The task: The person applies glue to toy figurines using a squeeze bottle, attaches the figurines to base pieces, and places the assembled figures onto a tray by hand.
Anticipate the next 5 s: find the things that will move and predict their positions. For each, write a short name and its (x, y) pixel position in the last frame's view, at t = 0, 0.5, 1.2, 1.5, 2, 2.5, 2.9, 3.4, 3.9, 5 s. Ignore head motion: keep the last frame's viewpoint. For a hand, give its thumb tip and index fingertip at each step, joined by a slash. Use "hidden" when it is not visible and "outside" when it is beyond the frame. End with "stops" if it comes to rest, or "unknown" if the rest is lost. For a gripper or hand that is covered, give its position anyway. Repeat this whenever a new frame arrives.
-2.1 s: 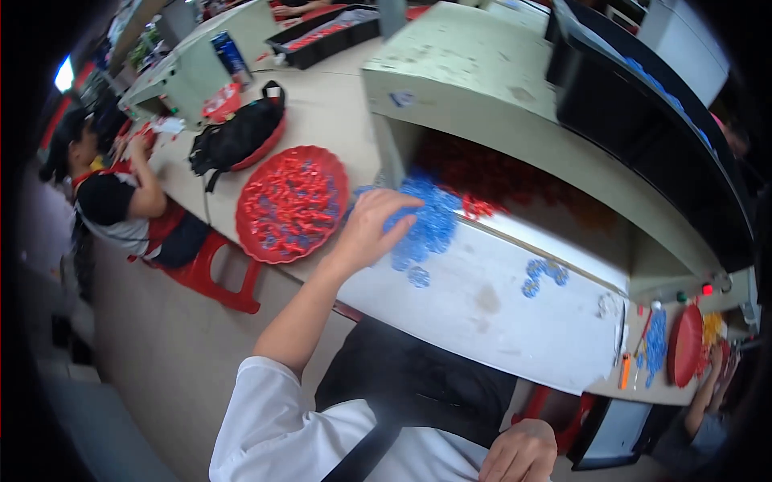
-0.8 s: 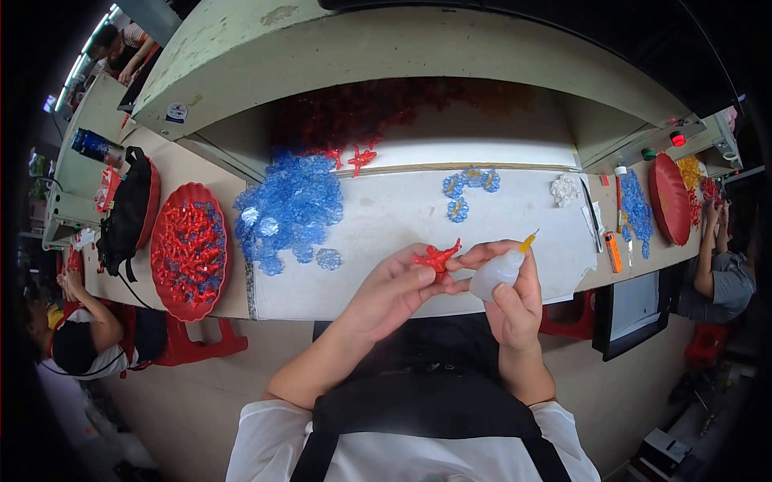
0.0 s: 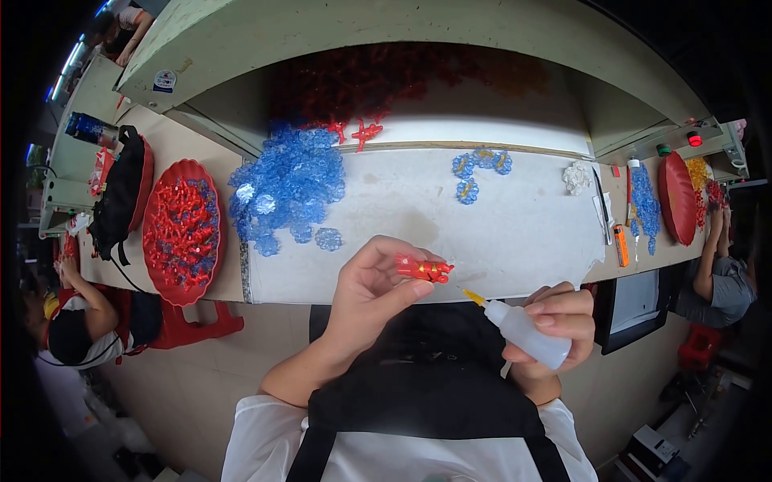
white glue squeeze bottle with yellow nozzle: (531, 334) (509, 339) (517, 341) (508, 338) (514, 337) (558, 290) (515, 174) (539, 233) (520, 286) (517, 316)
red toy figurine: (426, 270) (427, 274) (427, 271) (427, 273) (426, 273) (418, 261) (394, 259) (422, 266) (434, 284) (444, 295)
blue translucent base piece: (502, 163) (502, 163) (502, 163) (502, 163) (502, 163) (502, 163) (502, 187) (500, 221) (472, 303) (465, 321)
left hand: (427, 287)/(420, 258) (431, 291)/(423, 263) (427, 287)/(420, 260) (429, 291)/(422, 263) (426, 286)/(420, 264) (413, 272)/(415, 252) (389, 270)/(397, 244) (417, 275)/(427, 253) (434, 296)/(445, 273) (444, 306)/(457, 289)
right hand: (489, 355)/(539, 323) (466, 357)/(515, 332) (474, 360)/(525, 333) (467, 358)/(515, 332) (472, 358)/(520, 328) (529, 294)/(565, 274) (507, 177)/(513, 158) (509, 226)/(510, 209) (482, 305)/(487, 282) (481, 316)/(471, 306)

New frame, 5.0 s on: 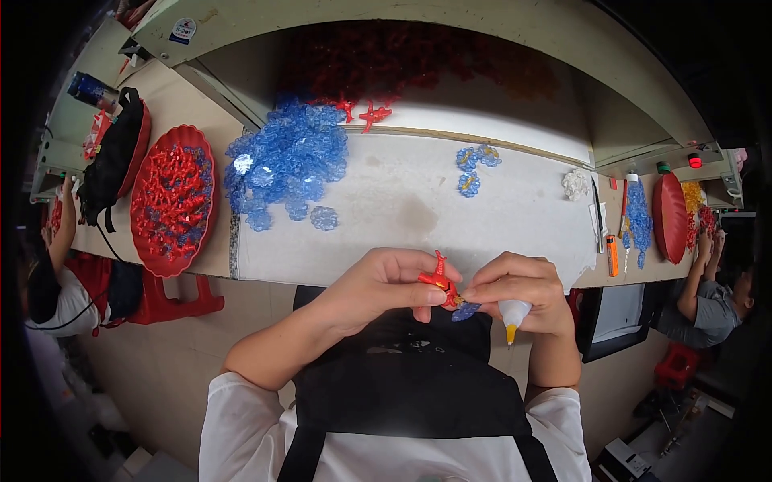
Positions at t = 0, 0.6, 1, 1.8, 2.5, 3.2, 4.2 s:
white glue squeeze bottle with yellow nozzle: (514, 310) (512, 309) (505, 309) (481, 288) (509, 282) (503, 288) (524, 283)
red toy figurine: (442, 283) (447, 277) (444, 273) (380, 248) (172, 141) (199, 156) hidden
blue translucent base piece: (464, 310) (464, 305) (455, 301) (375, 281) (186, 133) hidden hidden
red toy figurine: (375, 114) (375, 114) (375, 114) (375, 114) (375, 114) (375, 114) (389, 153)
left hand: (442, 294)/(454, 278) (452, 294)/(463, 267) (450, 297)/(462, 265) (379, 268)/(392, 241) (174, 149)/(170, 134) (200, 165)/(201, 147) (397, 163)/(400, 150)
right hand: (476, 308)/(469, 296) (478, 304)/(470, 291) (474, 301)/(465, 287) (451, 276)/(439, 260) (476, 275)/(478, 257) (474, 283)/(471, 262) (511, 293)/(529, 262)

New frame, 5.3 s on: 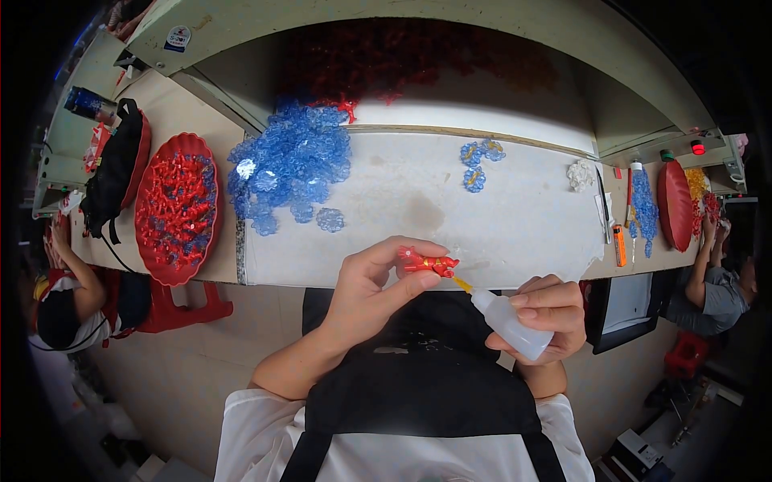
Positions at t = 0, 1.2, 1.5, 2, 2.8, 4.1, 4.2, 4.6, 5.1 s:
white glue squeeze bottle with yellow nozzle: (515, 325) (530, 178) (507, 171) (525, 251) (523, 295) (523, 321) (523, 324) (522, 325) (525, 306)
red toy figurine: (429, 264) (383, 241) (391, 247) (433, 258) (443, 279) (453, 285) (455, 287) (460, 288) (463, 279)
blue translucent base piece: (492, 149) (492, 149) (496, 153) (492, 239) (477, 286) (473, 308) (474, 311) (475, 315) (481, 300)
left hand: (434, 279)/(441, 254) (373, 240)/(389, 224) (381, 249)/(396, 233) (424, 260)/(439, 245) (437, 279)/(451, 263) (462, 281)/(468, 277) (465, 285)/(469, 280) (470, 291)/(473, 288) (470, 279)/(475, 274)
right hand: (476, 349)/(523, 315) (511, 179)/(520, 162) (502, 173)/(501, 153) (489, 247)/(493, 226) (473, 292)/(483, 276) (491, 312)/(483, 297) (492, 314)/(484, 298) (495, 318)/(484, 303) (494, 303)/(487, 287)

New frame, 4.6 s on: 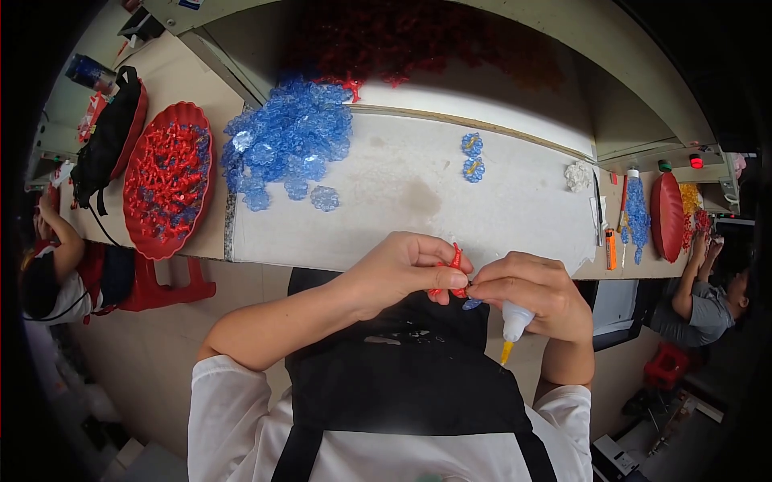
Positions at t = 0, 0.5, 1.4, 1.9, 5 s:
white glue squeeze bottle with yellow nozzle: (516, 316) (520, 297) (523, 310) (526, 301) hidden
red toy figurine: (455, 275) (459, 265) (458, 281) (458, 262) (166, 120)
blue translucent base piece: (472, 301) (478, 287) (476, 304) (476, 288) hidden
left hand: (465, 277)/(468, 275) (466, 266)/(471, 261) (468, 275)/(472, 279) (464, 284)/(476, 259) (167, 126)/(171, 108)
right hand: (489, 307)/(479, 290) (488, 292)/(483, 274) (490, 308)/(482, 292) (487, 293)/(483, 275) unknown

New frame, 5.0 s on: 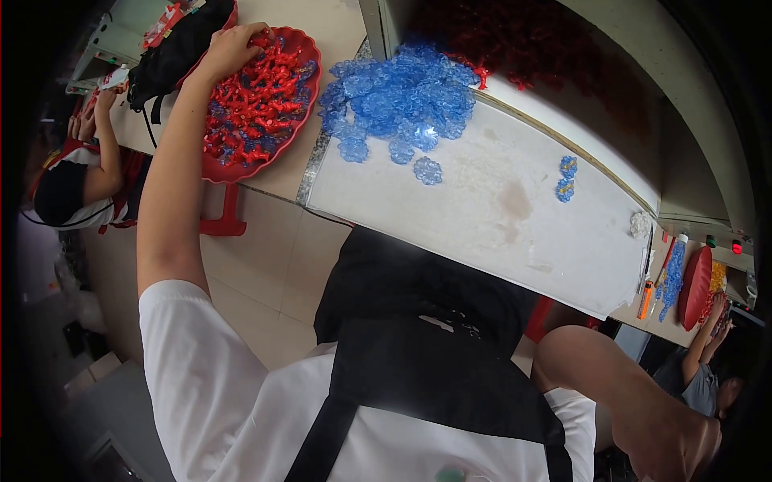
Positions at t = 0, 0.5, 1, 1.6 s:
left hand: (257, 49)/(267, 33) (253, 42)/(263, 22) (344, 15)/(321, 15) (591, 100)/(594, 94)

